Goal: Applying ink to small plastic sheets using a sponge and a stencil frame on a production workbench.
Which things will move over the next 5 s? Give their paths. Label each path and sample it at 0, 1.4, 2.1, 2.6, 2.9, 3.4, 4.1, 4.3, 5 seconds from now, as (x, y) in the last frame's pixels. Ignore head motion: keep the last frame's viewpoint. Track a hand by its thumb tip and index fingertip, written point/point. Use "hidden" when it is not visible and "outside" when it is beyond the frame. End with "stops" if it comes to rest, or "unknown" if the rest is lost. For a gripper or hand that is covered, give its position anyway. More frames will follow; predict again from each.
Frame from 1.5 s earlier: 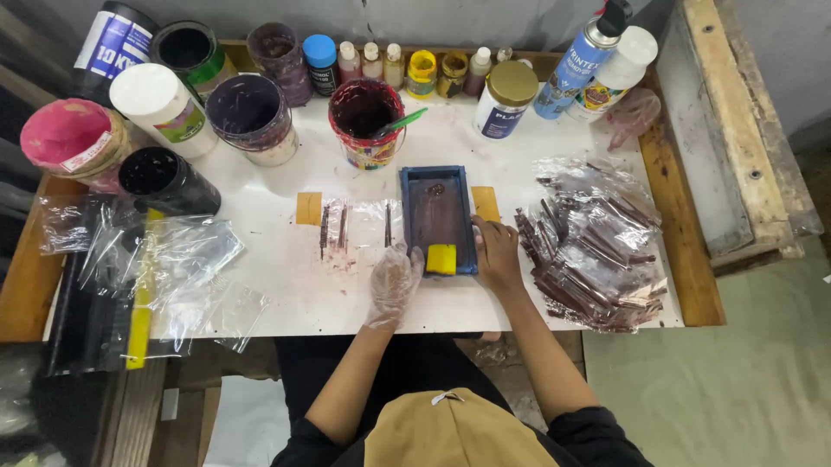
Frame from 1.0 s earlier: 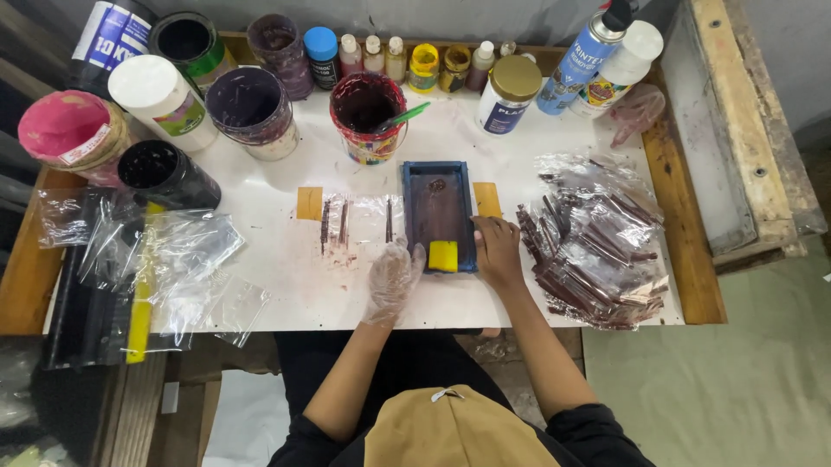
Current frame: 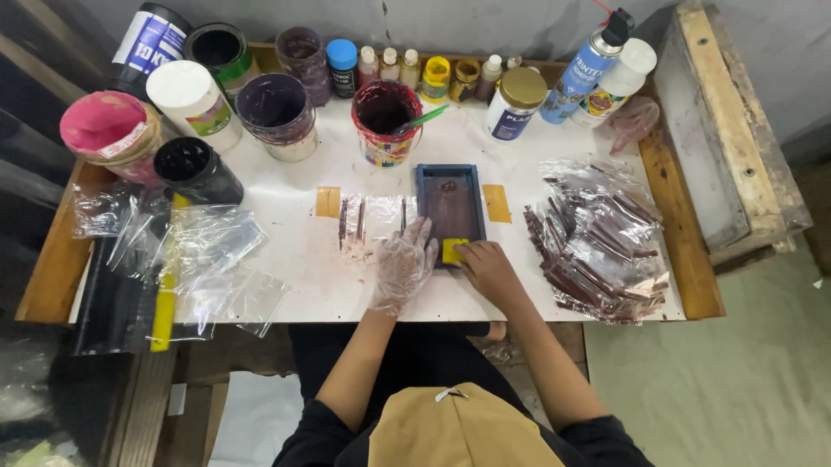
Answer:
yellow sponge: (453, 250) (454, 227) (452, 224) (454, 201) (450, 220) (447, 192) (457, 225) (453, 202) (453, 209)
left hand: (433, 244)/(431, 220) (448, 255)/(432, 221) stops
right hand: (459, 265)/(454, 248) (466, 227)/(459, 229) (468, 228)/(459, 227) (466, 199)/(462, 200) (460, 223)/(456, 222) (460, 192)/(457, 195) (469, 221)/(462, 222) (466, 204)/(462, 206) (466, 210)/(462, 210)

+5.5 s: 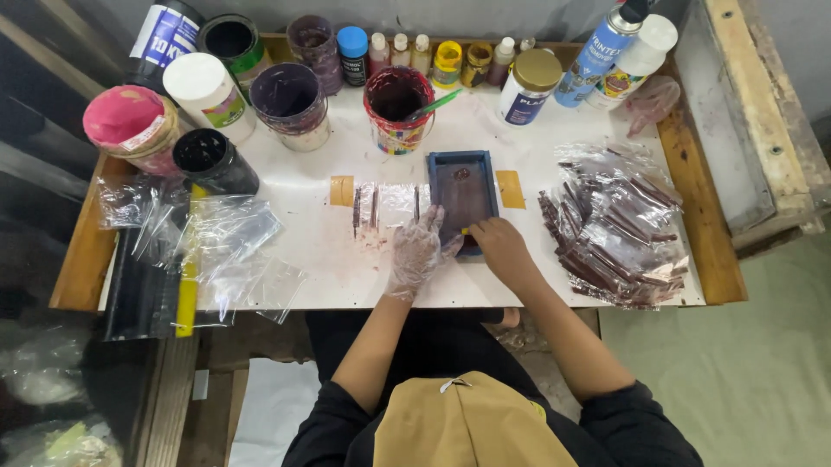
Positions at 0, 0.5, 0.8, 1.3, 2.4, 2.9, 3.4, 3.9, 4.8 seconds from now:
yellow sponge: (466, 231) (462, 186) (466, 227) (460, 196) (468, 194) (468, 228) (462, 201) (462, 188) (471, 214)
left hand: (458, 244)/(444, 207) (461, 242)/(444, 207) (459, 244)/(444, 206) (461, 243)/(444, 206) (460, 241)/(444, 206) (458, 245)/(444, 206) (460, 241)/(445, 206) (460, 240)/(443, 207) (445, 232)/(446, 205)
right hand: (481, 237)/(476, 236) (471, 190)/(471, 191) (483, 227)/(475, 226) (469, 200)/(466, 200) (477, 195)/(473, 194) (484, 226)/(476, 229) (475, 204)/(471, 204) (472, 190)/(469, 189) (475, 228)/(479, 229)

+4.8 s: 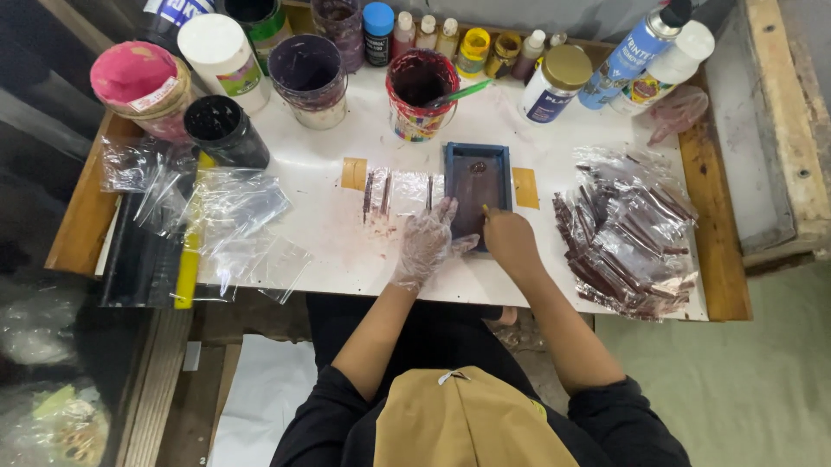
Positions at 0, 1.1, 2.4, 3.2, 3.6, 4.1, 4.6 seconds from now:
yellow sponge: (486, 210) (475, 231) (481, 210) (476, 230) (477, 192) (482, 206) (483, 219)
left hand: (457, 226)/(462, 199) (441, 222)/(461, 199) (472, 246)/(458, 201) (453, 228)/(463, 197) (449, 223)/(461, 201) (473, 248)/(457, 197) (475, 246)/(459, 197)
right hand: (489, 225)/(492, 226) (488, 232)/(484, 230) (493, 218)/(484, 215) (493, 231)/(483, 231) (487, 196)/(479, 196) (497, 210)/(490, 208) (496, 220)/(488, 217)

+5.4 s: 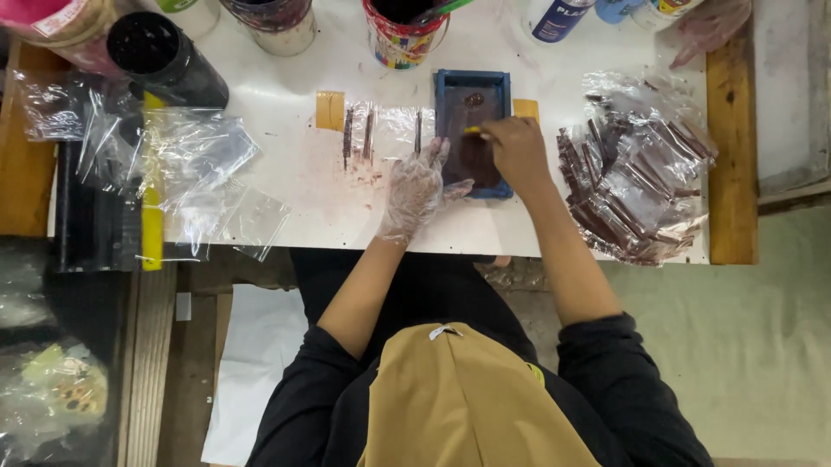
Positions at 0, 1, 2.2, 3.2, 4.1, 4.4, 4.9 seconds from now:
blue stencil frame: (473, 134) (473, 133) (474, 137) (473, 138) (545, 100) (520, 113) (365, 184)
yellow sponge: (473, 131) (476, 178) (473, 184) (367, 241) stops
left hand: (445, 165)/(458, 139) (441, 167)/(455, 143) (441, 169)/(454, 145) (421, 171)/(400, 144) (425, 173)/(403, 153) (409, 173)/(397, 156) (339, 239)/(346, 210)
right hand: (491, 135)/(478, 130) (494, 177)/(483, 176) (488, 182)/(481, 181) (512, 184)/(525, 170) (571, 164)/(577, 160) (546, 176)/(553, 173) (411, 224)/(417, 213)

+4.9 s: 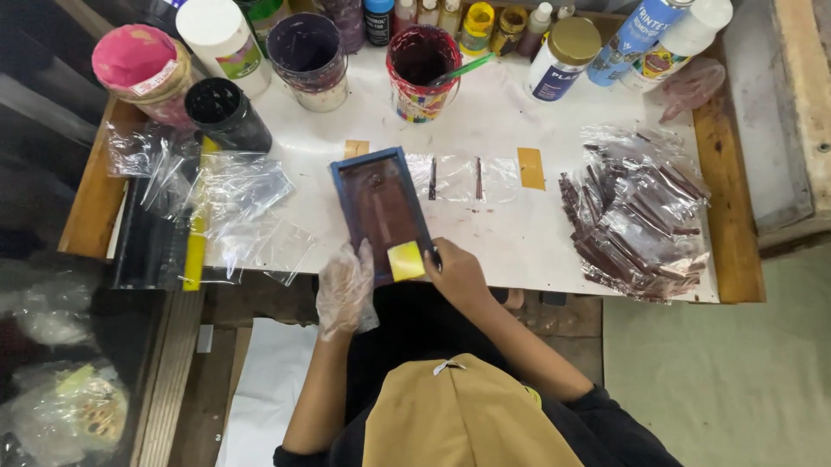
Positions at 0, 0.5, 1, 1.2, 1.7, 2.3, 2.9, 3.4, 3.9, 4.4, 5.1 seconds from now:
blue stencil frame: (383, 217) (347, 222) (335, 224) (344, 222) (359, 219) (372, 221) (371, 218) (368, 192) (355, 176) stops
clear plastic sheet with ink stripes: (451, 178) (451, 178) (444, 177) (447, 176) (523, 210) (674, 175) (642, 166) hidden hidden hidden hidden
left hand: (357, 267)/(365, 239) (337, 251)/(325, 262) (315, 275)/(313, 254) (324, 272)/(325, 252) (343, 253)/(330, 256) (353, 299)/(353, 245) (350, 259)/(353, 241) (337, 229)/(345, 205) (337, 192)/(329, 211) (299, 246)/(312, 241) (253, 319)/(244, 302)
right hand: (424, 254)/(430, 243) (509, 197)/(521, 191) (515, 199)/(528, 190) (519, 199)/(520, 196) (593, 225)/(598, 222) (753, 187)/(748, 180) (701, 166)/(714, 147) (505, 223)/(501, 212) (488, 223)/(481, 211) (487, 225)/(479, 215) (305, 284)/(289, 268)

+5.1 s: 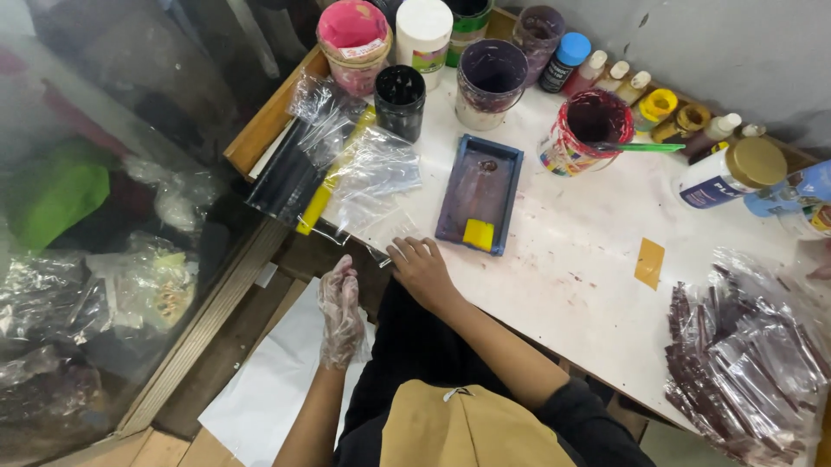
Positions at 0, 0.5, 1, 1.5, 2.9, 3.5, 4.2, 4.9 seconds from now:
blank clear plastic sheet: (380, 231) (387, 238) (398, 232) (470, 241) (547, 305) (610, 299) (557, 328) (567, 314)
left hand: (348, 278)/(346, 260) (362, 274)/(364, 264) (369, 252)/(372, 238) (398, 261)/(391, 242) (491, 269)/(506, 260) (501, 279)/(521, 268) (520, 237)/(562, 281) (513, 242)/(564, 279)
right hand: (392, 268)/(387, 247) (411, 255)/(405, 251) (439, 237)/(431, 236) (505, 225)/(492, 216) (623, 311)/(607, 308) (666, 292)/(649, 296) (561, 311)/(576, 305) (588, 309)/(589, 269)

